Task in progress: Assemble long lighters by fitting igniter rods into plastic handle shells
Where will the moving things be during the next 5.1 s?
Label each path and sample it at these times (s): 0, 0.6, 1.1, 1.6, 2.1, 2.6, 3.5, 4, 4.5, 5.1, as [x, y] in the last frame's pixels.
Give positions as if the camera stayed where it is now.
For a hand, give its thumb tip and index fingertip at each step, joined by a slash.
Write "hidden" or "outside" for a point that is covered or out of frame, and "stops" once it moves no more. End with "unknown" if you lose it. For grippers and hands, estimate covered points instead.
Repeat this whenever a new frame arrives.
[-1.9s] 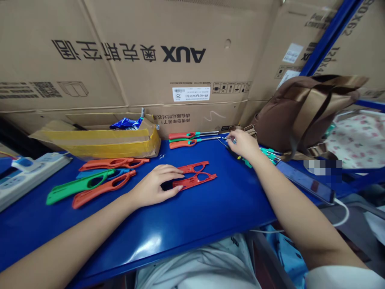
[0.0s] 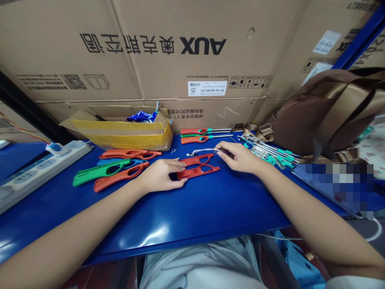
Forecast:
red lighter handle shell half: [198, 172] [196, 172] [191, 173] [192, 172] [192, 171] [193, 171] [191, 171] stops
metal igniter rod with teal tip and wire: [218, 150] [219, 160] [214, 159] [212, 158] [211, 159] [208, 163] [213, 167] stops
left hand: [185, 181]/[188, 174] [185, 179]/[184, 174] [182, 181]/[178, 176] [182, 180]/[180, 173] [187, 173]/[183, 164] [190, 164]/[193, 168] [186, 168]/[190, 167] [185, 168]/[191, 166] [187, 175]/[194, 167] [188, 175]/[193, 168]
right hand: [218, 154]/[215, 153] [210, 165]/[225, 165] [211, 160]/[206, 161] [208, 160]/[208, 161] [207, 161]/[207, 162] [206, 165]/[206, 164] [209, 170]/[207, 169] [211, 169]/[205, 169] [211, 170]/[206, 172] [211, 172]/[206, 171]

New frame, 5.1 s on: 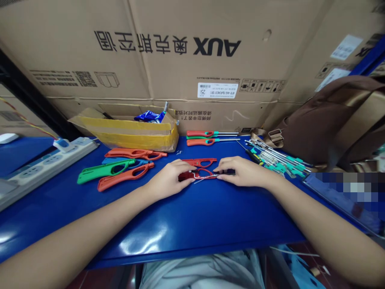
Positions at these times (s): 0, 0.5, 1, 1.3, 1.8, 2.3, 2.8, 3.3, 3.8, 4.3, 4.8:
red lighter handle shell half: [196, 175] [195, 174] [195, 176] [196, 177] [195, 179] [195, 180] [195, 181] [195, 181] [195, 181] [202, 182] [200, 177]
metal igniter rod with teal tip and wire: [221, 174] [221, 173] [219, 175] [218, 177] [218, 177] [217, 179] [217, 181] [217, 182] [218, 181] [224, 183] [221, 178]
left hand: [194, 178]/[199, 171] [195, 180]/[199, 172] [195, 180]/[200, 172] [197, 181]/[200, 174] [198, 183]/[203, 176] [199, 186]/[204, 170] [199, 185]/[203, 171] [199, 187]/[204, 172] [200, 187]/[204, 171] [198, 187]/[209, 178] [195, 181]/[205, 178]
right hand: [218, 176]/[213, 175] [214, 177]/[219, 176] [214, 179]/[212, 176] [214, 181]/[212, 181] [213, 181]/[211, 184] [207, 179]/[202, 175] [209, 178]/[199, 178] [214, 179]/[199, 180] [210, 179]/[203, 179] [218, 172]/[213, 174] [215, 181]/[212, 181]

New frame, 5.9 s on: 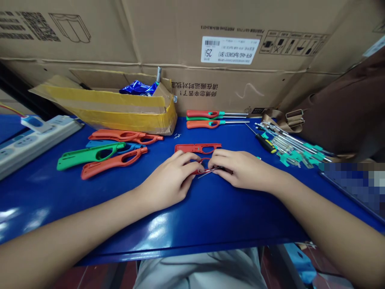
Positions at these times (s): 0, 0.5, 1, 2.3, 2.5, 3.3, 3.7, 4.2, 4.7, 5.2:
red lighter handle shell half: [200, 168] [199, 168] [199, 167] [194, 164] [195, 164] [195, 164] [195, 164] [193, 166] [191, 169] [190, 166]
metal igniter rod with teal tip and wire: [223, 169] [224, 169] [225, 169] [238, 161] stops
teal plastic trigger: hidden hidden hidden hidden hidden hidden hidden [226, 143] [206, 164] [202, 162]
left hand: [194, 173]/[206, 173] [194, 173]/[206, 172] [195, 173]/[205, 171] [190, 169]/[200, 159] [191, 169]/[200, 160] [191, 169]/[200, 160] [192, 169]/[200, 159] [200, 169]/[203, 159] [204, 177]/[203, 169] [199, 168]/[205, 161]
right hand: [216, 171]/[211, 172] [216, 172]/[212, 172] [217, 172]/[213, 174] [280, 143]/[277, 140] [282, 142]/[279, 139] [280, 147]/[274, 147] [281, 147]/[275, 145] [225, 149]/[225, 144] [205, 170]/[207, 162] [212, 165]/[203, 161]

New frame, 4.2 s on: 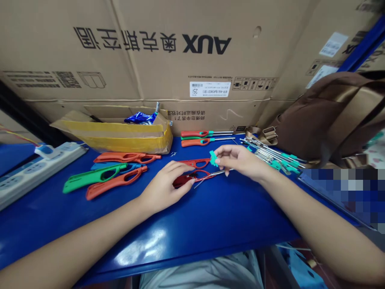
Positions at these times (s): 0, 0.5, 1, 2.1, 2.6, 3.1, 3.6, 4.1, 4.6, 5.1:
teal plastic trigger: [214, 158] [198, 176] [195, 175] [198, 175] [198, 176] [199, 176] [199, 176] [199, 176] stops
left hand: [194, 182]/[196, 172] [198, 188]/[197, 181] [193, 180]/[198, 174] [191, 184]/[193, 178] stops
right hand: [212, 162]/[213, 159] [198, 181]/[200, 174] [204, 177]/[196, 175] [205, 176]/[204, 178] [205, 175]/[202, 178] [206, 176]/[204, 179] [207, 175]/[204, 178] [205, 176]/[204, 179] [205, 179]/[205, 183] [205, 178]/[205, 184]

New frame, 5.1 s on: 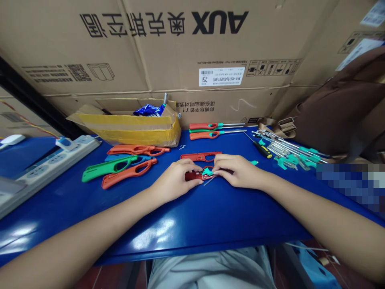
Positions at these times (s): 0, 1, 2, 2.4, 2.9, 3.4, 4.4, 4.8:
metal igniter rod with teal tip and wire: [230, 171] [230, 171] [229, 172] [229, 171] [225, 175] [227, 173] [229, 174] [238, 172]
left hand: [202, 180]/[204, 172] [202, 180]/[203, 173] [202, 179]/[208, 166] [206, 179]/[207, 169] [204, 177]/[204, 173] [203, 171]/[205, 172] [199, 184]/[207, 173] [200, 183]/[204, 177]
right hand: [215, 171]/[215, 177] [216, 174]/[215, 179] [215, 175]/[214, 178] [214, 177]/[214, 179] [213, 180]/[210, 167] [214, 176]/[207, 169] [216, 176]/[214, 176] [249, 143]/[247, 141]

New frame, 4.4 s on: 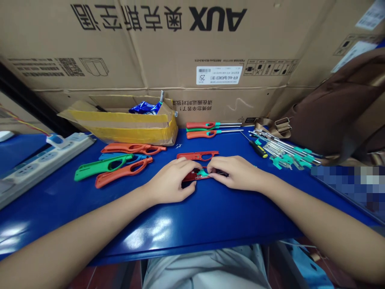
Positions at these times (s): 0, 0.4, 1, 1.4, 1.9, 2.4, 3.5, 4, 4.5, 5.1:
red lighter handle shell half: [194, 176] [196, 175] [195, 174] [194, 173] [204, 175] [202, 176] [201, 177] [200, 182] stops
metal igniter rod with teal tip and wire: [224, 173] [234, 171] [234, 171] [234, 171] [234, 171] [251, 166] [254, 169] [259, 173] stops
teal plastic trigger: [203, 173] [204, 172] [204, 172] [204, 172] [204, 172] [204, 172] [204, 172] hidden hidden [209, 180]
small clear gas tank with white valve: hidden hidden hidden hidden [254, 135] [196, 171] [191, 165] [182, 174] [183, 175] [192, 169]
left hand: [195, 183]/[203, 172] [196, 182]/[200, 177] [192, 182]/[193, 178] [186, 180]/[191, 173] [194, 182]/[198, 169] [204, 169]/[205, 174] [197, 169]/[190, 170] [198, 173]/[183, 182] [194, 172]/[178, 185] [194, 167]/[194, 178]
right hand: [212, 175]/[210, 176] [245, 143]/[243, 141] [269, 147]/[265, 143] [267, 149]/[268, 145] [249, 139]/[247, 138] [204, 178]/[197, 176] [213, 181]/[213, 180] [211, 186]/[212, 185] [211, 182]/[212, 183] [209, 177]/[210, 179]

